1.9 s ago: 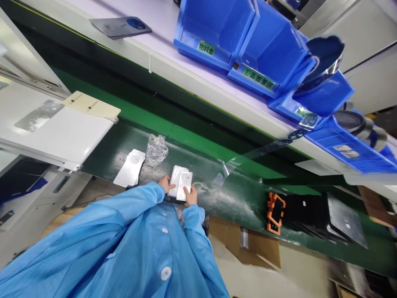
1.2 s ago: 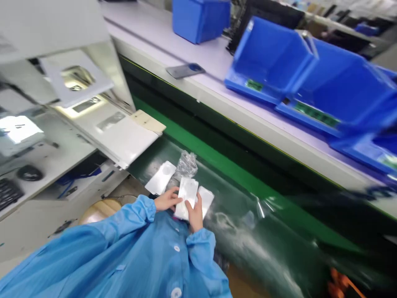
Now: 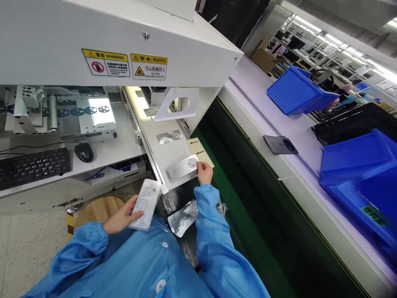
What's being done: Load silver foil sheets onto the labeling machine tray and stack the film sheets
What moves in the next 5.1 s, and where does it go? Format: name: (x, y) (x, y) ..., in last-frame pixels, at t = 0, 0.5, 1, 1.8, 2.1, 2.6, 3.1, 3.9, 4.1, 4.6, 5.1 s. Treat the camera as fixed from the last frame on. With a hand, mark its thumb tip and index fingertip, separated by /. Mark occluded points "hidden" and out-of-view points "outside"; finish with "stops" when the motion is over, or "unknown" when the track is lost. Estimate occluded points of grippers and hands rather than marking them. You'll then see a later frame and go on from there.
silver foil sheet: (183, 167) (178, 158) stops
silver foil sheet: hidden hidden hidden hidden hidden (211, 272) (211, 272) (205, 283) (194, 267) (185, 216) (180, 168)
white film sheet: (146, 204) (139, 205) (157, 203) (185, 219) stops
white film sheet: hidden hidden hidden hidden hidden (198, 253) (197, 252) (185, 262) (180, 253) (169, 226) (136, 206)
clear plastic sleeve: (146, 204) (140, 204) (158, 204) (183, 237) outside hidden hidden hidden hidden hidden hidden
clear plastic sleeve: hidden hidden hidden hidden hidden (212, 273) (212, 272) (203, 288) (193, 271) (174, 235) (137, 205)
left hand: (146, 210)/(146, 200) (140, 209)/(139, 200) (158, 211)/(158, 201) (184, 245)/(182, 234) (203, 292)/(200, 276) (211, 280)/(204, 268) (211, 275)/(203, 263) (208, 291)/(203, 276) (193, 287)/(192, 277) (173, 244)/(176, 231) (138, 212)/(138, 206)
right hand: (199, 162)/(197, 163) (172, 165)/(175, 159) (175, 182)/(173, 180) (202, 233)/(208, 222) outside/(195, 297) outside unknown

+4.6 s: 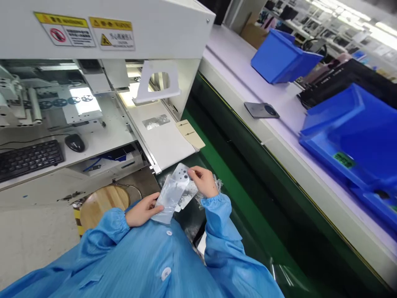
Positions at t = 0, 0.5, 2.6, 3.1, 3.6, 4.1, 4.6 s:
silver foil sheet: (176, 185) (174, 153) (159, 126) stops
silver foil sheet: hidden hidden hidden (206, 232) (207, 239) (210, 241) (191, 236)
white film sheet: (166, 201) (133, 187) (179, 195) stops
white film sheet: hidden hidden hidden (206, 232) (207, 239) (210, 242) (190, 236)
clear plastic sleeve: (166, 202) (131, 182) (185, 270) hidden hidden hidden hidden
clear plastic sleeve: hidden hidden hidden (206, 232) (207, 239) (209, 243) (189, 238)
left hand: (165, 208)/(169, 199) (131, 186)/(133, 184) (200, 254)/(196, 246) (206, 236)/(201, 228) (208, 244)/(204, 229) (217, 244)/(213, 228) (189, 244)/(191, 232)
right hand: (191, 169)/(189, 171) (177, 143)/(182, 140) (195, 268)/(193, 265) (217, 268)/(218, 268) (227, 258)/(223, 257) (219, 245)/(215, 241) (192, 246)/(191, 244)

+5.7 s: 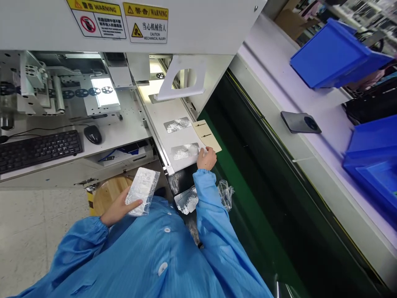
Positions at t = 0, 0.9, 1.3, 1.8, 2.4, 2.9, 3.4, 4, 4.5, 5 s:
silver foil sheet: (185, 151) (186, 144) (185, 142) stops
silver foil sheet: hidden hidden hidden hidden hidden hidden (218, 248) (220, 257) (211, 254) (211, 241)
white film sheet: (141, 191) (149, 187) (150, 186) (170, 190) (193, 197) stops
white film sheet: hidden hidden hidden hidden hidden hidden (210, 238) (207, 243) (199, 244) (199, 237)
clear plastic sleeve: (143, 192) (151, 186) (151, 185) (170, 190) (178, 206) (197, 292) hidden hidden hidden hidden
clear plastic sleeve: hidden hidden hidden hidden hidden hidden (220, 250) (222, 260) (212, 257) (211, 247)
left hand: (144, 199)/(141, 186) (151, 192)/(149, 183) (152, 191)/(149, 182) (167, 197)/(169, 187) (179, 215)/(178, 205) (215, 254)/(211, 245) (219, 255)/(212, 243) (221, 266)/(217, 248) (218, 253)/(214, 243) (205, 252)/(206, 244)
right hand: (201, 149)/(203, 148) (181, 150)/(185, 145) (181, 147)/(184, 142) (188, 172)/(186, 176) (214, 195)/(213, 194) (203, 295)/(200, 290) (223, 265)/(225, 267) (238, 280)/(235, 278) (221, 260)/(215, 254) (232, 239)/(230, 236)

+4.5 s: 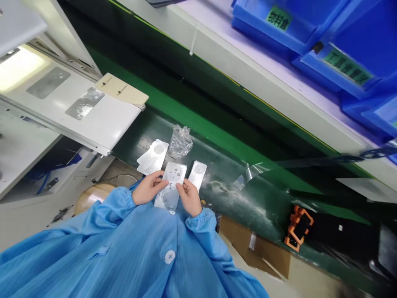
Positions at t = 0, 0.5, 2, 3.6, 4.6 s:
silver foil sheet: (171, 185) (168, 179) (124, 117) (84, 99) (84, 99)
white film sheet: (171, 185) (164, 181) (99, 178) (153, 158) (153, 158)
clear plastic sleeve: (170, 187) (156, 182) (73, 176) (201, 216) hidden
left hand: (170, 181)/(170, 177) (154, 189)/(158, 183) (70, 179)/(77, 174) (194, 179)/(188, 176) (184, 174)/(181, 171)
right hand: (176, 184)/(174, 184) (165, 164)/(168, 163) (76, 125)/(83, 122) (204, 217)/(205, 217) (210, 181)/(209, 182)

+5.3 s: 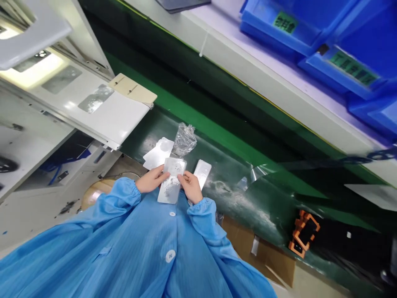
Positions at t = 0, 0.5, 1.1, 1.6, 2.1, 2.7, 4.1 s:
silver foil sheet: (172, 180) (159, 178) (126, 145) (104, 153) (121, 111) (113, 109) (102, 99)
white film sheet: (172, 180) (164, 183) (136, 164) (123, 163) (95, 175) (100, 174) (132, 165)
clear plastic sleeve: (172, 180) (160, 181) (123, 163) (106, 161) (82, 171) (86, 170) (117, 163)
left hand: (171, 174)/(173, 170) (156, 190)/(158, 189) (123, 174)/(128, 158) (101, 174)/(109, 156) (77, 183)/(83, 170) (79, 181)/(86, 170) (113, 176)/(124, 161)
right hand: (177, 176)/(176, 174) (167, 172)/(167, 170) (130, 117)/(132, 116) (115, 129)/(118, 133) (133, 97)/(133, 99) (108, 116)/(111, 108) (124, 132)/(132, 144)

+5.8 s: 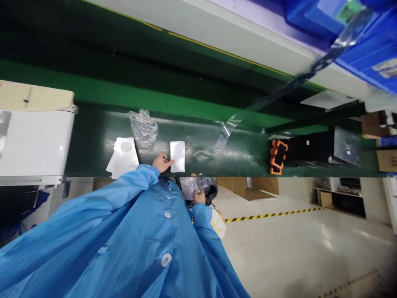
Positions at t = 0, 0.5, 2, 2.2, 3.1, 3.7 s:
silver foil sheet: hidden (174, 160) (149, 182) (142, 180) (36, 135) (22, 136)
white film sheet in clear sleeve: hidden (174, 160) (149, 184) (142, 182) (48, 220) (38, 221)
left hand: (174, 164)/(168, 160) (171, 163)/(167, 163) (145, 194)/(150, 185) (142, 189)/(147, 178) (45, 220)/(54, 210) (34, 222)/(46, 213)
right hand: (192, 188)/(193, 189) (185, 160)/(187, 159) (152, 188)/(149, 185) (146, 181)/(146, 176) (28, 108)/(35, 110) (16, 148)/(17, 136)

